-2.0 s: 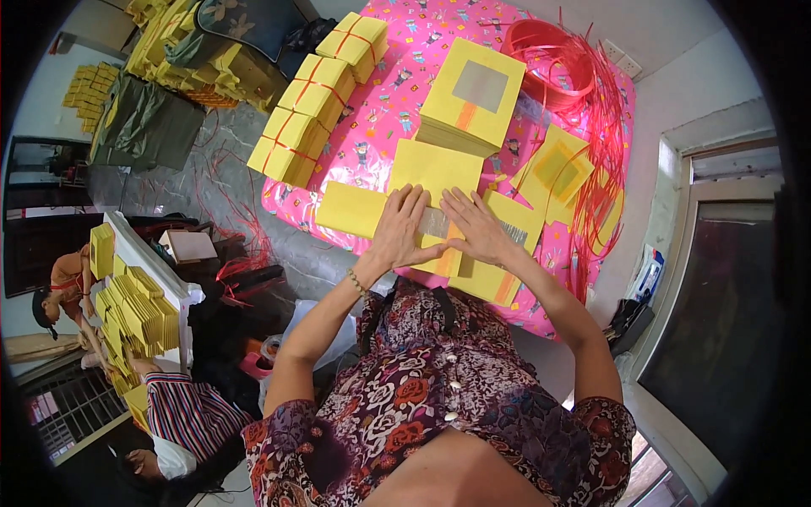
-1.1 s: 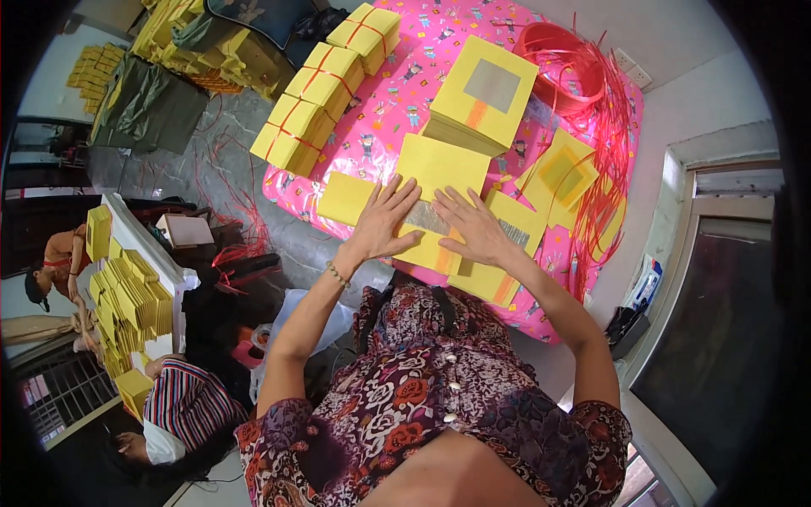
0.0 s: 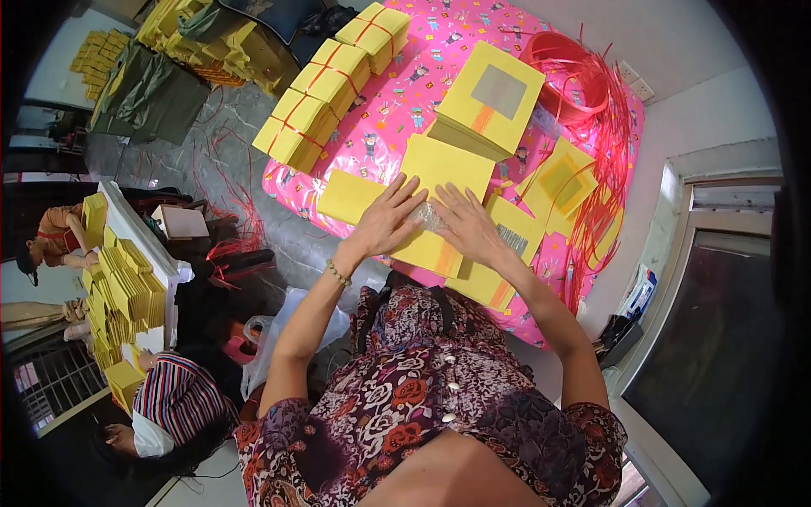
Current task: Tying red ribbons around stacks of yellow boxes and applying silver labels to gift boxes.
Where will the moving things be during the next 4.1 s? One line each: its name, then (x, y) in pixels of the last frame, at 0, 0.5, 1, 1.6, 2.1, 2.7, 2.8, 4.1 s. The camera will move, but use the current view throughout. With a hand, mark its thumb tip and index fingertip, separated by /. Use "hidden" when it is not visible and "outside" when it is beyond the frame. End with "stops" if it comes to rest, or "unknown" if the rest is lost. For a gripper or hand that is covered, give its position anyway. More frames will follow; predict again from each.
yellow joss paper sheaf with silver foil: (447, 169) (445, 167) (369, 171) (356, 200) stops
left hand: (419, 225)/(424, 191) (437, 199)/(431, 197) (354, 182)/(352, 173) (347, 210)/(347, 206) (355, 211)/(350, 209) (358, 215)/(341, 199) (366, 221)/(354, 203) (395, 257)/(395, 229)
right hand: (440, 231)/(435, 198) (459, 203)/(461, 185) (457, 222)/(456, 195) (464, 228)/(458, 207) (462, 230)/(459, 209) (438, 268)/(440, 252) (439, 267)/(440, 253) (445, 252)/(445, 251)

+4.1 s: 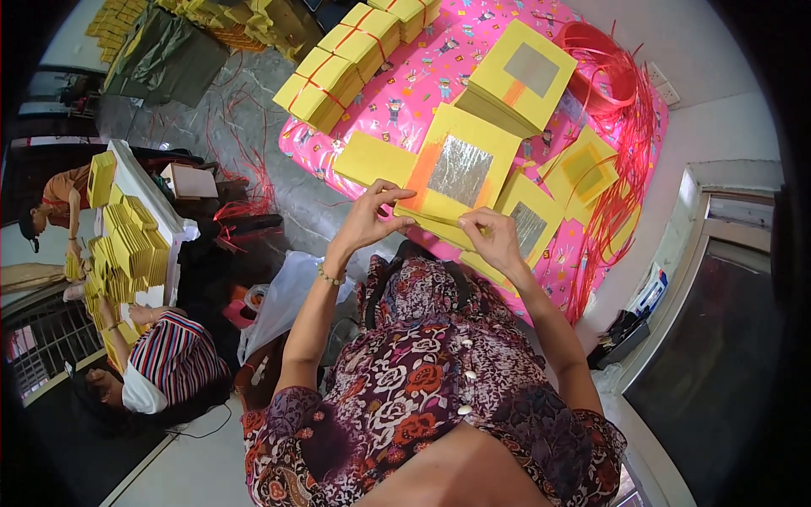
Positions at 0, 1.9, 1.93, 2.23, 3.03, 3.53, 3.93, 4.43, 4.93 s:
yellow joss paper sheaf with silver foil: (459, 172) (474, 139) stops
left hand: (410, 223)/(413, 194) (479, 195)/(485, 155) (479, 194)/(485, 154) (478, 196)/(484, 157) (472, 203)/(477, 163) (467, 210)/(472, 171) (467, 212)/(473, 171) (467, 214)/(467, 170) (460, 208)/(464, 171)
right hand: (463, 222)/(463, 221) (486, 131)/(496, 123) (485, 130)/(494, 122) (470, 128)/(476, 117) (465, 130)/(470, 116) stops

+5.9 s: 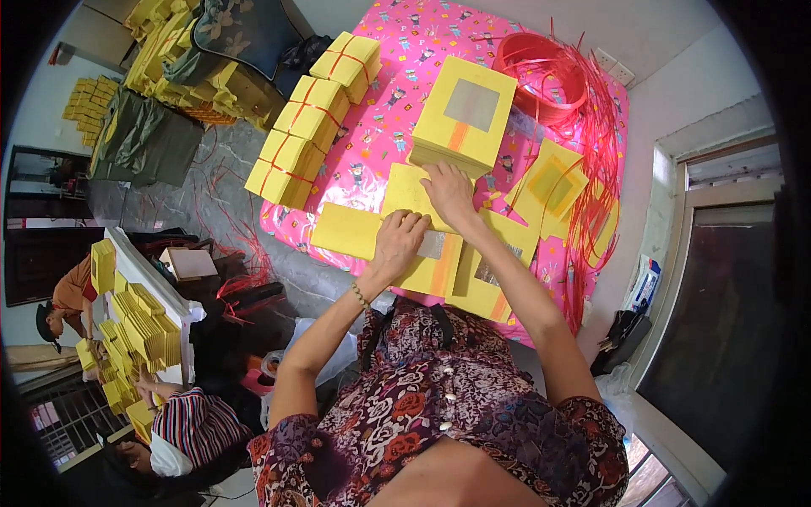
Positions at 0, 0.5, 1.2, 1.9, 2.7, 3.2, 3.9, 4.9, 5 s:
yellow joss paper sheaf with silver foil: (419, 195) (423, 195) (429, 195) (428, 195) (416, 198) (335, 217) (353, 230) (346, 232) (346, 232)
left hand: (421, 235)/(427, 217) (438, 260)/(430, 220) (413, 261)/(412, 219) (421, 258)/(417, 219) (422, 212)/(415, 209) (337, 233)/(329, 227) (354, 242)/(349, 240) (393, 285)/(388, 265) (392, 288)/(388, 264)
right hand: (423, 183)/(426, 168) (435, 205)/(436, 183) (442, 261)/(434, 224) (446, 256)/(436, 223) (440, 236)/(435, 222) (450, 262)/(442, 250) (451, 263)/(442, 252) (437, 289)/(437, 274) (437, 289)/(438, 278)

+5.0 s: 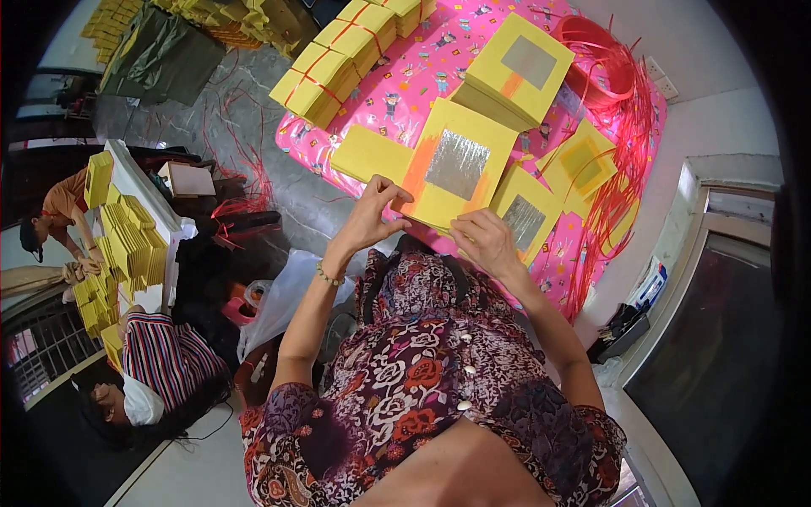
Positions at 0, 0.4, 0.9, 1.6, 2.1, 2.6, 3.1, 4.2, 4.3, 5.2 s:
yellow joss paper sheaf with silver foil: (456, 166) (457, 164) (457, 164) (458, 166) (463, 154) (466, 139) (463, 138) (458, 141) stops
left hand: (408, 226)/(408, 200) (405, 216)/(407, 195) (408, 218)/(407, 195) (408, 220)/(408, 195) (424, 202)/(414, 171) (477, 197)/(487, 160) (476, 197)/(482, 155) (471, 201)/(467, 158) (471, 201)/(467, 158) (467, 205)/(468, 165)
right hand: (455, 236)/(458, 224) (460, 223)/(463, 221) (461, 221)/(462, 219) (462, 221)/(461, 219) (481, 192)/(482, 191) (500, 125)/(505, 127) (473, 120)/(472, 114) stops

